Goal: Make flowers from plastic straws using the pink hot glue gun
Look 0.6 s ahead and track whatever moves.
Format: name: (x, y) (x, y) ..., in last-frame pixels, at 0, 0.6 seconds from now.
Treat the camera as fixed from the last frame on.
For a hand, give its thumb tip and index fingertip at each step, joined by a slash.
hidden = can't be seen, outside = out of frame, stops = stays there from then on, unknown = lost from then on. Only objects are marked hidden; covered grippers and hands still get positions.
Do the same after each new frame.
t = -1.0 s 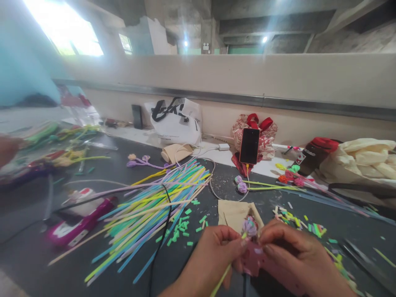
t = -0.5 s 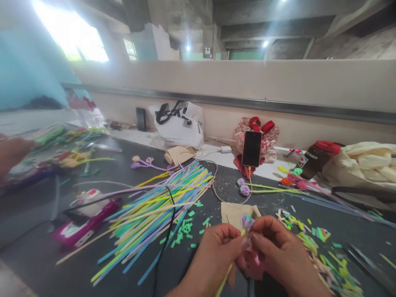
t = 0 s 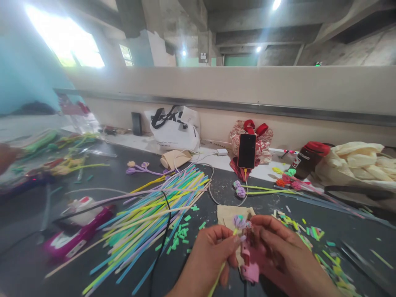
pink hot glue gun: (250, 263) (255, 255)
right hand: (260, 230)/(254, 226) (276, 281)/(266, 257)

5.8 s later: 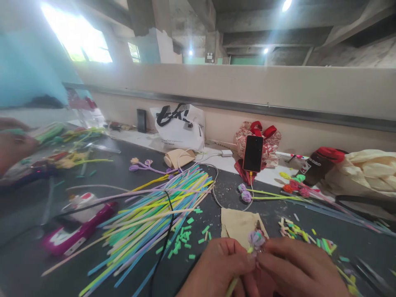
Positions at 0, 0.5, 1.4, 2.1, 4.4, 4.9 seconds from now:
purple and teal straw flower on a yellow-green stem: (256, 240) (259, 253) (257, 260) (256, 259) (251, 234) (247, 228)
left hand: (257, 262)/(253, 279) (257, 276)/(253, 281) (249, 292)/outside (248, 290)/outside unknown

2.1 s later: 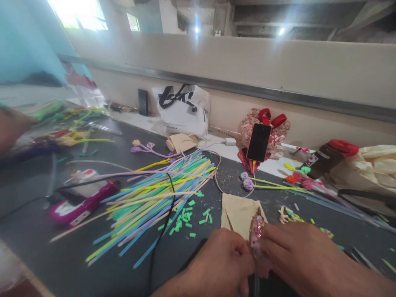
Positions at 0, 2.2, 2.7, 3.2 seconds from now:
purple and teal straw flower on a yellow-green stem: (256, 242) (253, 219) (249, 213) (244, 208)
right hand: (268, 251)/(267, 262) (264, 244)/(250, 215) (276, 248)/(263, 233) unknown

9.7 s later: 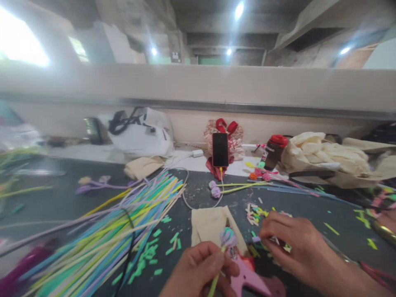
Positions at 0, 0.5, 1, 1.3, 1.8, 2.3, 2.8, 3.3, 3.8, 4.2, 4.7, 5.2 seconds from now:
purple and teal straw flower on a yellow-green stem: (227, 238) (214, 232) (209, 227) (207, 226) (206, 223) (215, 237) (219, 248) (220, 250) (220, 250) (220, 248) (220, 248) (220, 241)
small lilac straw piece: (256, 239) (221, 252) (219, 244) (217, 243) (218, 242) (229, 234) (223, 242) (221, 248) (221, 249) (222, 246) (222, 246) hidden
left hand: (225, 254)/(226, 271) (213, 247)/(218, 262) (211, 242)/(218, 253) (209, 243)/(217, 252) (207, 239)/(214, 247) (214, 254)/(218, 270) (214, 271)/(218, 281) (215, 273)/(219, 285) (216, 275)/(220, 283) (219, 270)/(222, 281) (218, 268)/(222, 281) (215, 261)/(218, 271)
right hand: (266, 239)/(264, 247) (227, 253)/(223, 268) (217, 244)/(220, 250) (218, 245)/(219, 250) (218, 242)/(222, 248) (232, 232)/(239, 239) (225, 237)/(235, 243) (224, 246)/(231, 254) (228, 248)/(231, 257) (227, 242)/(230, 252) (228, 241)/(232, 249) (229, 226)/(232, 237)

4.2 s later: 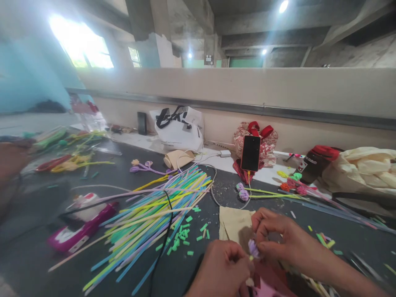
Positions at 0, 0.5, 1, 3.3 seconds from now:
left hand: (249, 269)/(254, 280) (249, 267)/(253, 280) (247, 258)/(249, 269) unknown
right hand: (261, 245)/(266, 255) (262, 244)/(268, 252) (265, 229)/(268, 241) (337, 239)/(333, 245)

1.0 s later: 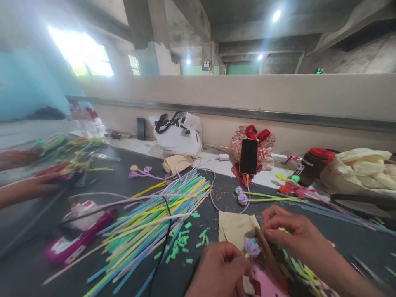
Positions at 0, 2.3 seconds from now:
right hand: (264, 234)/(266, 246) (336, 242)/(333, 249)

